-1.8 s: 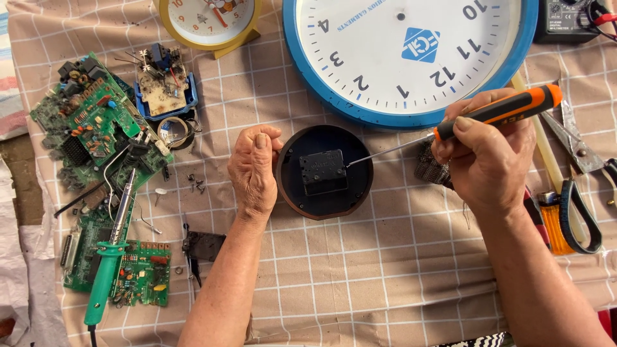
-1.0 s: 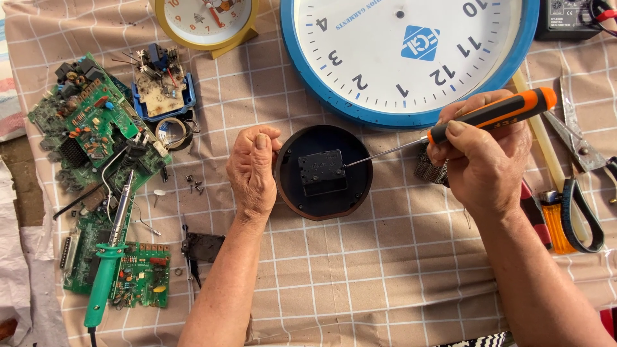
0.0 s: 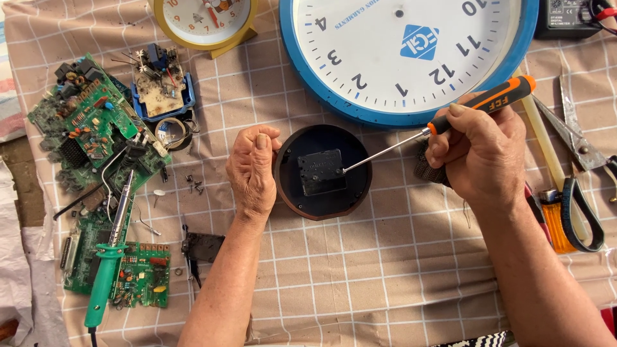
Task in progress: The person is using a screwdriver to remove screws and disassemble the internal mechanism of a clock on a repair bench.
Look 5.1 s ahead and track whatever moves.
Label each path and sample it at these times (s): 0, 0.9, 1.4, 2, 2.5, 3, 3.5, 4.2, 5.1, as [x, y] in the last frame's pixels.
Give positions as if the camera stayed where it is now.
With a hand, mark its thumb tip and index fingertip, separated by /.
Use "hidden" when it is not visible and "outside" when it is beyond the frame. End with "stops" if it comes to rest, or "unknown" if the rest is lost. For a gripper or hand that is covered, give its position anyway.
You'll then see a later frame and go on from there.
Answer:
orange and black screwdriver: [470, 110] [467, 111] [470, 112] [467, 111] [425, 125] [417, 129] stops
left hand: [262, 139]/[276, 137] [264, 141]/[278, 139] [273, 146]/[281, 142] [336, 179]/[326, 160] [232, 138]/[263, 136] [242, 136]/[274, 135] [270, 139]/[276, 136] [293, 159]/[288, 142] [301, 168]/[294, 136]
right hand: [452, 110]/[448, 119] [446, 112]/[453, 111] [450, 113]/[460, 113] [452, 107]/[457, 111] [418, 123]/[425, 134] [413, 123]/[416, 121] [409, 126]/[412, 128] [409, 127]/[411, 123] [410, 128]/[412, 129]

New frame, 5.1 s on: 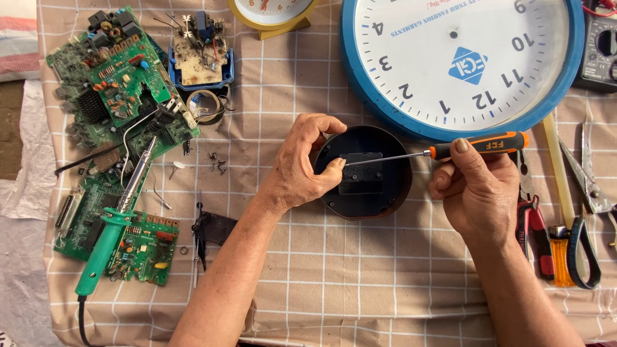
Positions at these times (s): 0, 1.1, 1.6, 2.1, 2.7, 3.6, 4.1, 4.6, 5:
orange and black screwdriver: [464, 148] [517, 153] outside outside outside outside outside outside outside
left hand: [339, 163]/[341, 131] [327, 127]/[331, 123] [305, 118]/[308, 122] [301, 121]/[304, 122] [301, 122]/[303, 125] [303, 124]/[307, 125] [304, 123]/[306, 123] stops
right hand: [458, 143]/[457, 144] [506, 144]/[514, 150] outside outside outside outside outside outside outside

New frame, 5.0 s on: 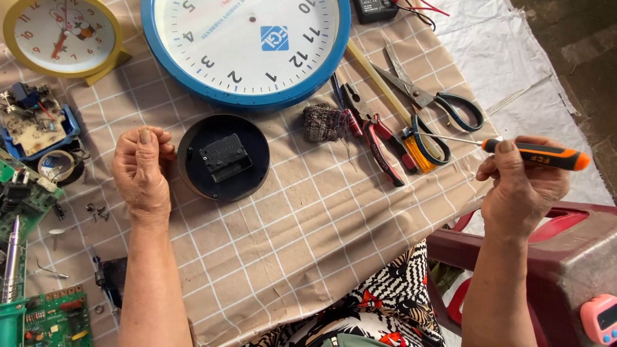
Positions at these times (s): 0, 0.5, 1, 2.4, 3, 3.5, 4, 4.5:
orange and black screwdriver: [521, 152] [481, 153] [497, 161] [335, 199] [313, 212] [317, 213] [317, 218] [327, 217]
left hand: [147, 133]/[158, 136] [148, 133]/[157, 136] [156, 136]/[161, 135] outside/[6, 257] [99, 294]/[93, 284] [111, 319]/[107, 311] [125, 280]/[113, 275] [121, 302]/[134, 285]
right hand: [505, 143]/[516, 144] [465, 146]/[480, 146] [484, 152]/[502, 151] [332, 203]/[336, 178] [315, 221]/[312, 197] [317, 219]/[316, 196] [321, 228]/[317, 202] [336, 223]/[328, 203]

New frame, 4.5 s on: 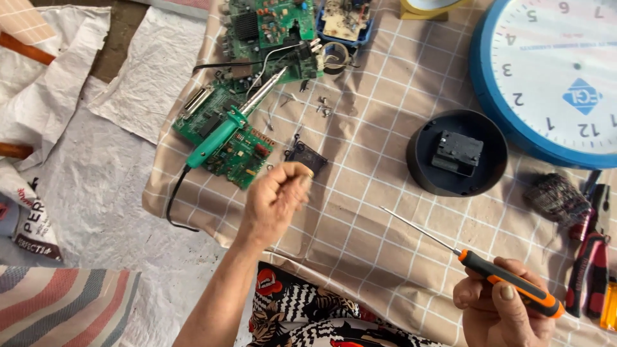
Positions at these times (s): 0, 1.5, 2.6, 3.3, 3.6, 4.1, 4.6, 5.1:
orange and black screwdriver: [496, 276] [554, 261] [565, 244] stops
tiny silver screw: hidden [438, 192] [460, 171] [457, 171] [455, 170] [455, 170] [462, 166] hidden
left hand: [301, 181]/[311, 177] [397, 157]/[401, 155] [436, 134]/[435, 121] [433, 136]/[432, 123] [433, 137]/[431, 123] [464, 173]/[468, 151] [478, 179]/[483, 152] [473, 175]/[481, 158]
right hand: [505, 289]/[509, 266] [578, 274]/[564, 256] [584, 255]/[574, 238] [580, 257]/[575, 240] [578, 257]/[571, 240] [574, 258]/[569, 242] stops

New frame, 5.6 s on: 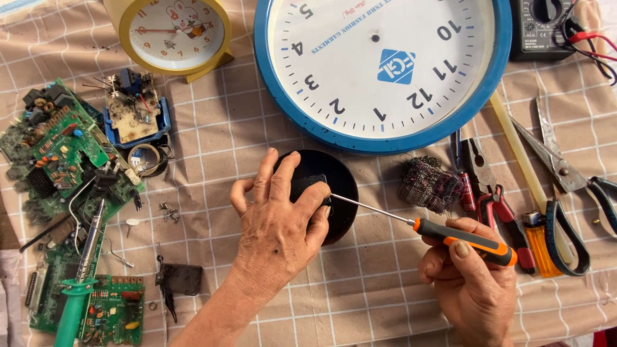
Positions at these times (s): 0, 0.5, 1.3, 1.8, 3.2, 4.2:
left hand: [320, 206]/[322, 197] [318, 204]/[327, 195] [320, 203]/[325, 196] [321, 204]/[322, 189] [290, 207]/[280, 181] [306, 211]/[302, 194]
right hand: [459, 248]/[455, 224] [457, 257]/[459, 233] [457, 260]/[458, 234] [457, 261]/[457, 235] [467, 259]/[465, 231] [472, 248]/[456, 225]

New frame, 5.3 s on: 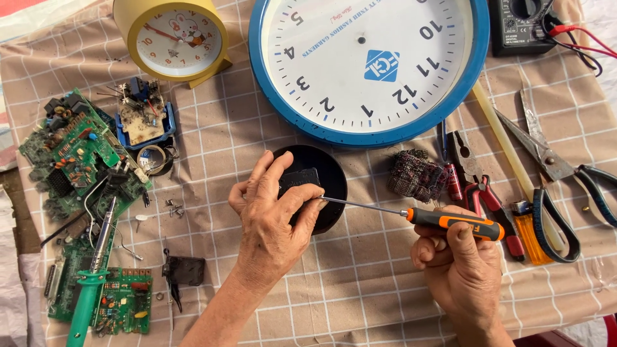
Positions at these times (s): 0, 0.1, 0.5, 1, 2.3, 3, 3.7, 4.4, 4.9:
orange and black screwdriver: [442, 221] [442, 222] [447, 225] [443, 231] [432, 236] [433, 240] [433, 240] [437, 235] [445, 234]
left hand: [320, 200]/[319, 195] [318, 200]/[316, 198] [291, 184]/[302, 189] [285, 179]/[299, 196] [308, 184]/[304, 194] [308, 180]/[306, 193] [302, 170]/[303, 194] [305, 188]/[311, 175] [322, 205]/[320, 176]
right hand: [462, 227]/[445, 213] [462, 230]/[445, 215] [467, 230]/[450, 219] [450, 241]/[446, 220] [435, 248]/[435, 223] [435, 255]/[436, 227] [434, 255]/[436, 227] [441, 247]/[441, 221] [456, 247]/[450, 222]

